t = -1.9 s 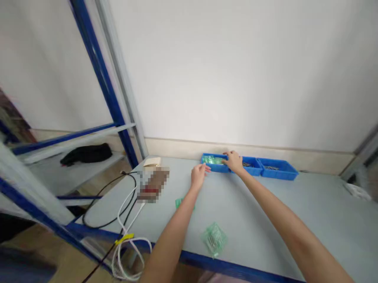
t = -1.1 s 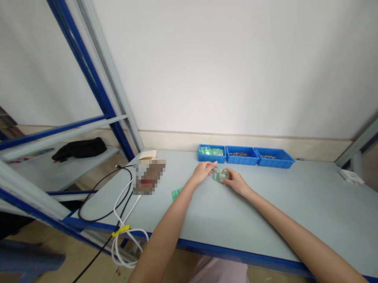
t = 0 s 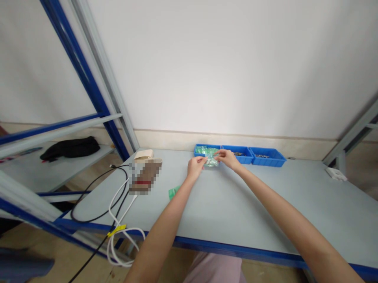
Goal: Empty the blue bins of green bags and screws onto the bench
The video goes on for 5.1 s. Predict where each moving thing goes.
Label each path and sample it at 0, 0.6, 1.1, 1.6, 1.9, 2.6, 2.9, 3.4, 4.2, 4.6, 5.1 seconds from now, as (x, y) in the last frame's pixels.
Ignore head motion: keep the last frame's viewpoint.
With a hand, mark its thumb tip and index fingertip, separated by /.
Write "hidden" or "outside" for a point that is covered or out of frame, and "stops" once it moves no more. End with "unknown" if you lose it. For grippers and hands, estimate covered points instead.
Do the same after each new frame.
green bag of screws: (211, 160) (211, 150) hidden hidden hidden hidden hidden hidden hidden hidden hidden
small green bag: (174, 193) (174, 193) (174, 193) (190, 192) (215, 175) (209, 167) (201, 151) stops
left hand: (208, 157)/(208, 161) (197, 153)/(202, 158) (193, 150)/(198, 155) (186, 149)/(192, 155) (213, 167)/(210, 168) (209, 159)/(209, 158) (194, 152)/(193, 149) (197, 157)/(199, 157) (226, 180)/(225, 185) (226, 179)/(226, 184) (191, 151)/(188, 148)
right hand: (214, 158)/(214, 155) (216, 149)/(215, 147) (211, 151)/(210, 148) (190, 190)/(191, 183) (217, 174)/(219, 166) (210, 165)/(213, 161) (201, 152)/(201, 148) (201, 151)/(199, 148) (232, 181)/(230, 188) stops

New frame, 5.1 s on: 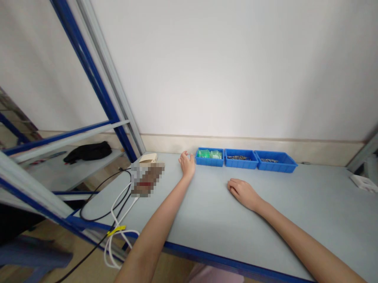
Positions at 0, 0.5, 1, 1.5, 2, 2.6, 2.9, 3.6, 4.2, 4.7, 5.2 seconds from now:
blue plastic bin: (210, 158) (210, 158) (203, 160) (219, 160) (219, 161) (210, 156) (192, 153) (180, 157) (191, 157) stops
heap of green bags: (210, 155) (210, 155) (203, 161) (221, 182) (217, 192) stops
left hand: (192, 155)/(190, 152) (197, 156)/(200, 159) (188, 156)/(190, 149) (209, 164)/(215, 158) (211, 167)/(220, 162) (205, 164)/(214, 160) (186, 155)/(194, 151) (169, 161)/(165, 158) (175, 157)/(178, 157) (171, 157)/(175, 155) (193, 157)/(192, 151)
right hand: (231, 187)/(230, 193) (231, 189)/(231, 195) (229, 189)/(224, 177) unknown

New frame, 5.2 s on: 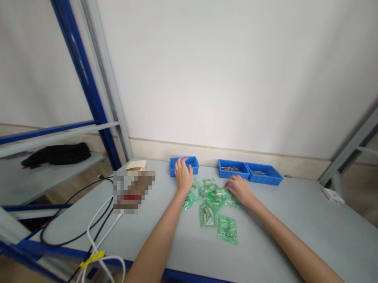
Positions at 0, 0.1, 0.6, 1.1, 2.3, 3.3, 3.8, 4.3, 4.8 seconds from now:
blue plastic bin: (233, 170) (233, 170) (235, 171) (230, 172) (220, 171) (223, 172) (223, 176) (220, 172) (223, 169)
bunch of dark screws: (230, 168) (230, 168) (232, 170) (227, 171) (216, 175) (221, 187) stops
left hand: (189, 166)/(188, 160) (203, 172)/(201, 164) (222, 189)/(224, 191) (215, 172)/(213, 172) (209, 169)/(204, 159) (213, 178)/(210, 162) (212, 185)/(212, 166) (207, 181)/(207, 163) (211, 176)/(208, 161)
right hand: (227, 185)/(226, 185) (231, 183)/(230, 181) (242, 179)/(238, 175) (236, 181)/(233, 179) (229, 191)/(226, 191) (231, 193)/(228, 192) (231, 191)/(230, 192) (234, 187)/(232, 189) (229, 176)/(227, 174)

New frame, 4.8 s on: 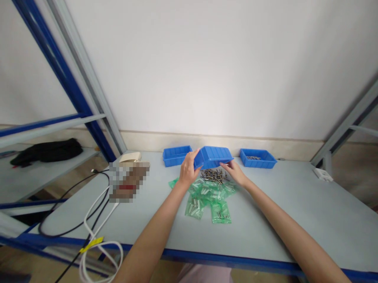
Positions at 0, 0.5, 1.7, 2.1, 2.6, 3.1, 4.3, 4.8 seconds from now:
blue plastic bin: (213, 156) (213, 146) (207, 155) (212, 153) stops
blue plastic bin: (258, 159) (258, 159) (258, 159) (258, 159) (257, 158) (247, 151) (217, 161) (221, 161)
bunch of silver screws: (253, 158) (253, 158) (253, 158) (253, 158) (253, 157) (244, 153) hidden hidden
left hand: (202, 164)/(198, 149) (207, 165)/(202, 159) (170, 156)/(167, 148) (172, 154)/(167, 149) (179, 152)/(179, 147) (209, 157)/(205, 150) (206, 168)/(200, 153) (210, 171)/(202, 155)
right hand: (221, 163)/(220, 161) (227, 151)/(226, 153) (220, 150)/(222, 158) (237, 148)/(235, 150) (269, 161)/(271, 163) (257, 161)/(257, 161) (223, 173)/(222, 174) (227, 170)/(226, 172)

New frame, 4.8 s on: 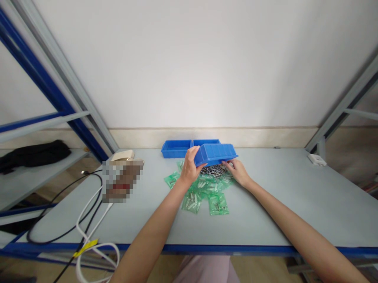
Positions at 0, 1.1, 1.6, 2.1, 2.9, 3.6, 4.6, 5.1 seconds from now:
blue plastic bin: (216, 153) (245, 152) (234, 148) stops
green bag of metal parts: (227, 181) (227, 181) (227, 181) (227, 181) (233, 177) stops
left hand: (205, 164)/(196, 148) (209, 164)/(209, 162) (208, 166)/(209, 164) (195, 151)/(198, 154) (198, 154)/(200, 158) (199, 157)/(201, 160) (214, 163)/(216, 164) (214, 161)/(214, 165)
right hand: (223, 162)/(223, 165) (260, 152)/(262, 160) (249, 146)/(248, 155) (235, 158)/(233, 157) (238, 185)/(225, 176) (225, 171)/(223, 168) (219, 160)/(215, 160) (218, 159)/(218, 164)

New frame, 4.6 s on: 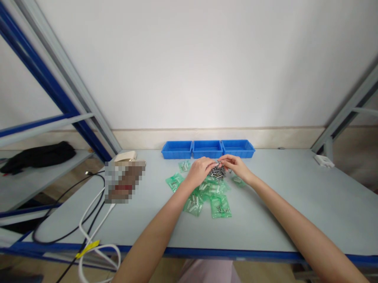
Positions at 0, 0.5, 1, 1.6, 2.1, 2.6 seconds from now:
left hand: (216, 164)/(218, 166) (216, 163)/(216, 166) (215, 161)/(214, 169) (216, 161)/(214, 173) (212, 155)/(212, 173) (195, 154)/(198, 164)
right hand: (221, 161)/(217, 161) (220, 160)/(220, 165) (220, 162)/(219, 165) (220, 162)/(219, 162) (224, 151)/(229, 161) (231, 159)/(228, 158)

